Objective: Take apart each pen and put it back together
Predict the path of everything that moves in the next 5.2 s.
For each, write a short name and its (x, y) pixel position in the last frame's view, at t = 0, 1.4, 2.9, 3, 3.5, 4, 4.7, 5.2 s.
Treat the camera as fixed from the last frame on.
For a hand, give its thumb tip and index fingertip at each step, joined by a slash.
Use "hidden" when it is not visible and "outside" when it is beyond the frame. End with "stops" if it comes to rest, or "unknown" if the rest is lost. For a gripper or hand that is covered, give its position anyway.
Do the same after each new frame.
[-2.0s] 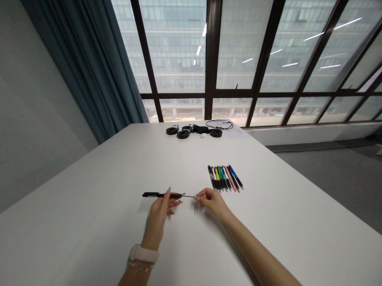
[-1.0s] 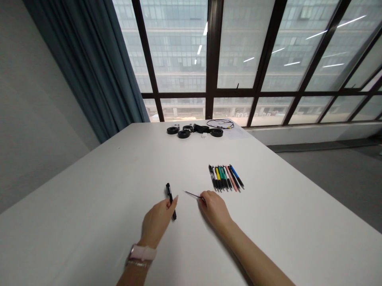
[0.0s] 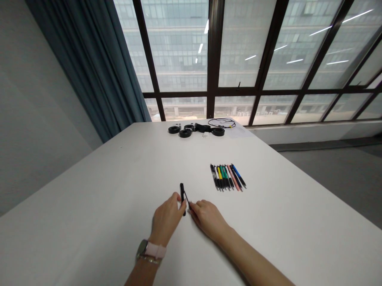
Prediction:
left hand: (183, 201)/(179, 202) (183, 199)/(180, 201) (174, 189)/(170, 199) (171, 188)/(167, 199) (169, 189)/(165, 199) (169, 190)/(166, 200) (184, 199)/(180, 195) (181, 199)/(182, 196)
right hand: (192, 210)/(190, 208) (194, 205)/(189, 200) (219, 184)/(217, 185) (224, 182)/(222, 186) (227, 181)/(226, 187) (224, 181)/(224, 187) (196, 204)/(189, 196) (188, 217)/(184, 201)

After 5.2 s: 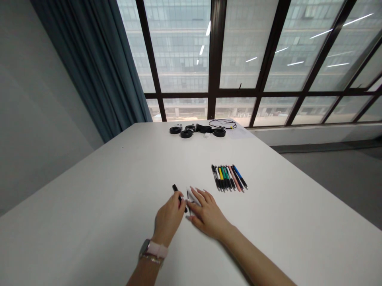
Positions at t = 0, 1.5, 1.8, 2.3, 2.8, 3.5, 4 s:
black pen barrel: (180, 198) (177, 197) (176, 194) (176, 194) (171, 192) (169, 190) (163, 190)
thin ink refill: (189, 201) (189, 195) (191, 202) (188, 202) (185, 212) (186, 209) (191, 206)
left hand: (182, 200)/(182, 197) (177, 199)/(180, 197) (178, 196)/(180, 193) (177, 195)/(179, 196) (172, 192)/(174, 191) (173, 191)/(172, 188) (170, 189)/(166, 187)
right hand: (189, 218)/(185, 202) (191, 214)/(185, 205) (191, 215)/(188, 198) (191, 213)/(187, 203) (193, 216)/(193, 209) (195, 213)/(195, 210) (201, 209)/(200, 208)

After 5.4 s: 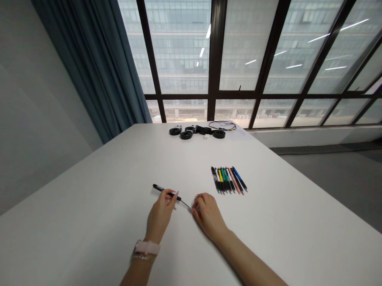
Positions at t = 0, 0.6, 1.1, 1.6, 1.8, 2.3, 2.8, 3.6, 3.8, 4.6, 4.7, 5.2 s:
black pen barrel: (168, 193) (174, 196) (177, 197) (177, 197) (176, 196) (175, 196) (172, 195) (172, 194) (172, 194) (175, 195) (174, 194) (172, 193)
left hand: (177, 194)/(174, 194) (182, 196)/(181, 193) (184, 196)/(182, 197) (185, 195)/(182, 197) (184, 194)/(181, 196) (183, 194)/(180, 196) (179, 191)/(176, 194) (180, 191)/(176, 194) (180, 191)/(177, 194) (182, 192)/(178, 194) (182, 193)/(179, 194) (179, 192)/(176, 193)
right hand: (195, 210)/(193, 208) (190, 209)/(189, 207) (190, 207)/(190, 209) (189, 208)/(190, 208) (189, 209)/(190, 207) (192, 205)/(190, 207) (194, 204)/(195, 202) (197, 196)/(198, 204) (198, 196)/(199, 203) (193, 205)/(192, 198) stops

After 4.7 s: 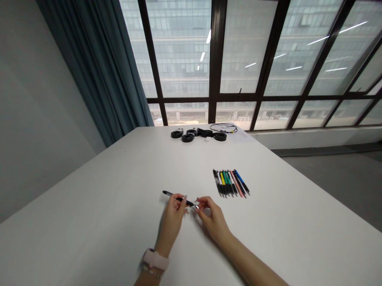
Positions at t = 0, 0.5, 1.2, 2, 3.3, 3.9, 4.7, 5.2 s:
right hand: (197, 209)/(196, 202) (197, 209)/(196, 205) (196, 207)/(196, 202) (195, 211)/(189, 207) (196, 212)/(196, 213) (197, 209)/(197, 210) stops

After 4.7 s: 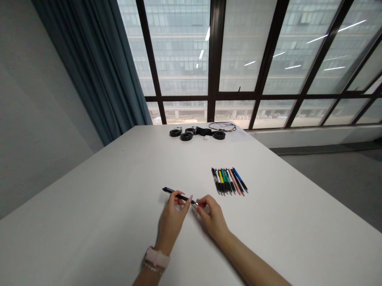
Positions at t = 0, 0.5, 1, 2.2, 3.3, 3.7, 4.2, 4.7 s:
right hand: (198, 205)/(198, 207) (197, 206)/(198, 207) (200, 198)/(202, 214) (197, 201)/(199, 208) (196, 208)/(198, 211) (196, 204)/(198, 215) (197, 200)/(198, 218) (197, 204)/(197, 205)

